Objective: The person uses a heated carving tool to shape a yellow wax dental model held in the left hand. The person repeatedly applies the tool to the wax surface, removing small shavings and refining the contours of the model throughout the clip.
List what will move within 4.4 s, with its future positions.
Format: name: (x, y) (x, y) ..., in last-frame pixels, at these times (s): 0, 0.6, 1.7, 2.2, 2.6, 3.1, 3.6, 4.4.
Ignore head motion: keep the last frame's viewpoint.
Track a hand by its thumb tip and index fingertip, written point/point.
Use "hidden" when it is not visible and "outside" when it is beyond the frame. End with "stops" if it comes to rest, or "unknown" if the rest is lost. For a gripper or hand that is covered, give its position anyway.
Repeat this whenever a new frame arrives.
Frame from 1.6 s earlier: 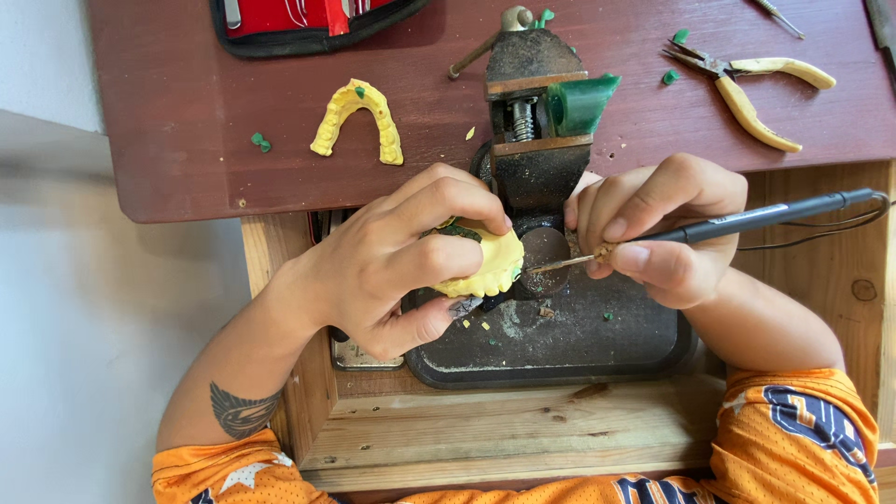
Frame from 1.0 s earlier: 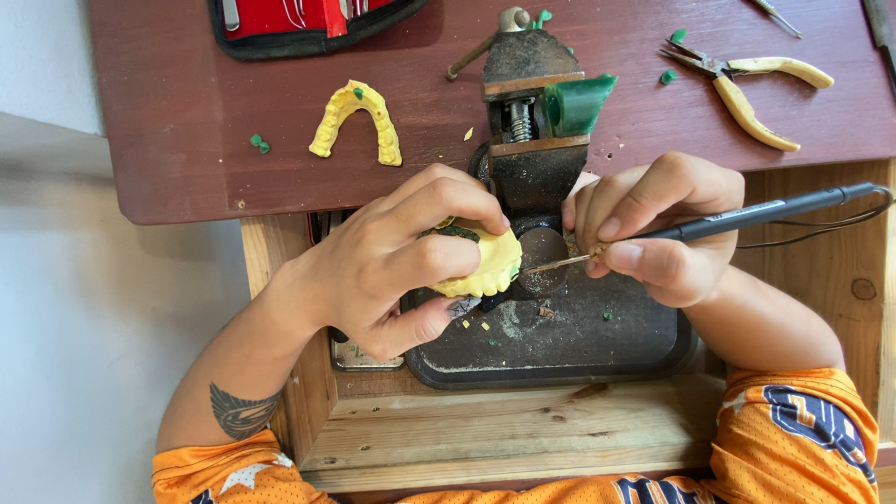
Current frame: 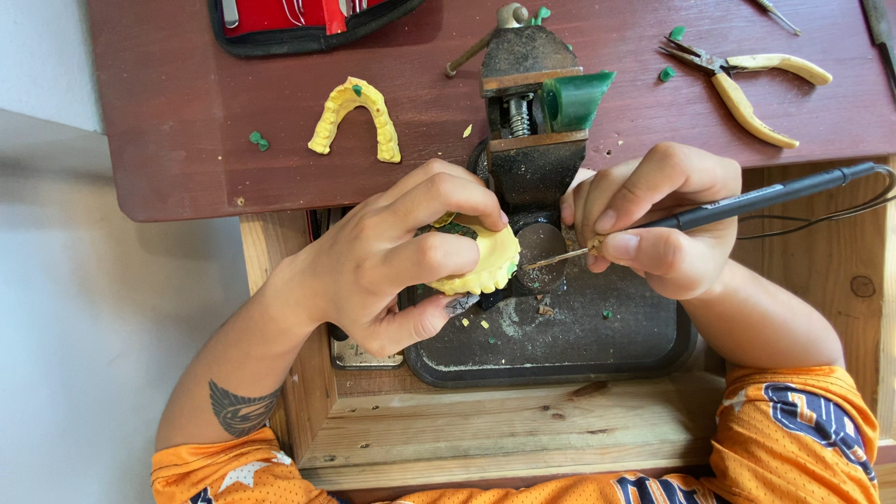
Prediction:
yellow dental model: (487, 260) (488, 261) (506, 264) (508, 264) (505, 262) (506, 258) (498, 256) (476, 252)
corded heated carving pen: (703, 214) (703, 212) (681, 198) (679, 199) (716, 137) (729, 93) stops
left hand: (450, 293)/(466, 270) (451, 294)/(463, 273) (514, 312)/(481, 281) (513, 308)/(481, 281) (514, 298)/(485, 272) (508, 296)/(485, 267) (512, 276)/(505, 240) (493, 279)/(486, 224)
right hand: (604, 243)/(616, 223) (605, 242)/(616, 222) (621, 241)/(618, 218) (619, 245)/(615, 219) (700, 157)/(685, 145) (705, 86)/(702, 80) (695, 86)/(695, 76) (695, 86)/(695, 76)

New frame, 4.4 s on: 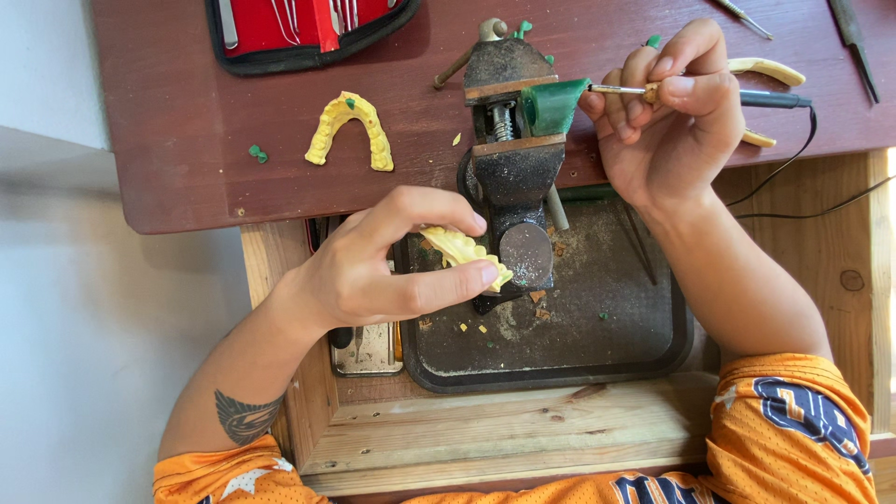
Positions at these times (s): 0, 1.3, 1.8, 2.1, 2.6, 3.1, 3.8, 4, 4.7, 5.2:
corded heated carving pen: (700, 95) (717, 195) (669, 248) (665, 249) (665, 248) (665, 249) (666, 251) (665, 251) (668, 241) (670, 246)
left hand: (483, 278)/(473, 225) (474, 271)/(478, 269) (471, 277)/(471, 279) stops
right hand: (668, 89)/(668, 80) (677, 215)/(681, 191) (610, 274)/(614, 251) (607, 272)/(613, 250) (605, 269)/(612, 247) (608, 271)/(613, 249) (607, 275)/(613, 254) (607, 275)/(613, 254) (609, 258)/(620, 237) (608, 267)/(616, 244)

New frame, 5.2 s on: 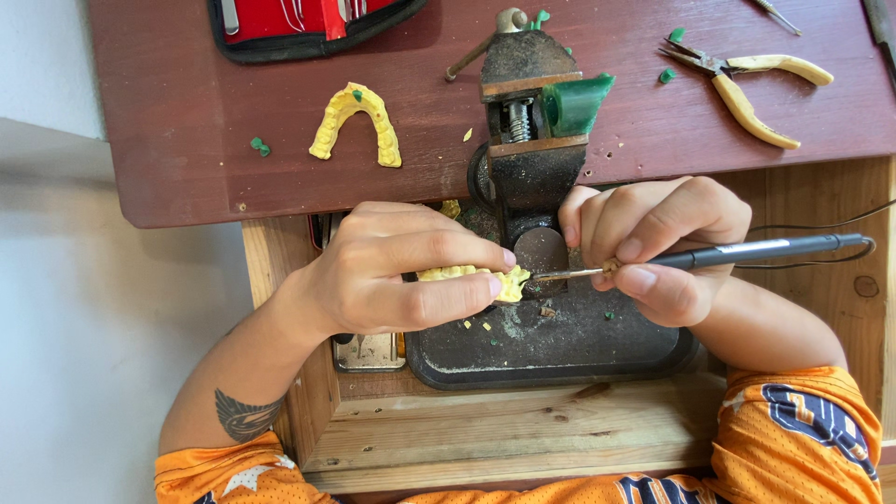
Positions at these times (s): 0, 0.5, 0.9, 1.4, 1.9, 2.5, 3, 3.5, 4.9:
corded heated carving pen: (697, 258) (697, 259) (696, 259) (699, 238) (699, 239) (701, 237) (701, 242) (702, 242) (712, 217)
right hand: (630, 277)/(638, 253) (625, 280)/(638, 261) (627, 279)/(639, 260) (637, 261)/(648, 237) (628, 258)/(636, 237) (628, 260)/(638, 237) (630, 268)/(639, 244) (629, 272)/(640, 248) (649, 248)/(654, 224)

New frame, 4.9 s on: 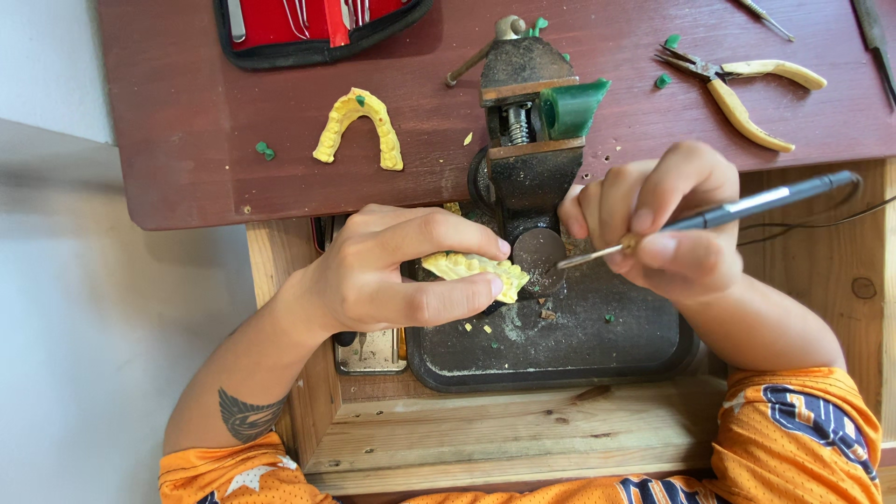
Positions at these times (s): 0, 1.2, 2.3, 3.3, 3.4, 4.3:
yellow dental model: (476, 267) (486, 260) (500, 270) (499, 271) (500, 272) (493, 267)
corded heated carving pen: (706, 218) (717, 114) (718, 111) (719, 113) (718, 112) (696, 222)
left hand: (492, 281)/(491, 287) (491, 271)/(503, 274) (481, 272)/(489, 266) (484, 270)/(489, 267) (483, 267)/(489, 267) (488, 283)/(505, 284)
right hand: (645, 249)/(650, 226) (687, 111)/(686, 98) (685, 107)/(685, 98) (679, 110)/(681, 99) (679, 110)/(681, 99) (633, 261)/(635, 232)

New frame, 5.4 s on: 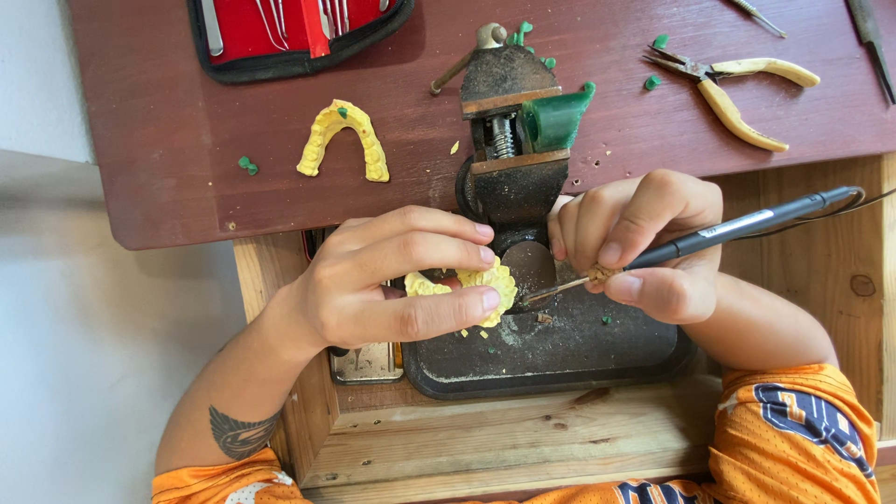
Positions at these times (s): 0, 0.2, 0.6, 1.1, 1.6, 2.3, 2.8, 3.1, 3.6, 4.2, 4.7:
yellow dental model: (477, 281) (476, 279) (476, 302) (484, 288) stops
corded heated carving pen: (689, 244) (688, 243) (676, 236) stops
left hand: (474, 301)/(491, 301) (473, 298)/(490, 299) (476, 325)/(486, 279) (478, 311)/(495, 258) stops
right hand: (611, 284)/(618, 258) (621, 285)/(626, 257) (624, 277)/(624, 245) (609, 274)/(620, 238) (610, 274)/(618, 239) (614, 267)/(618, 235) (606, 273)/(616, 237) stops

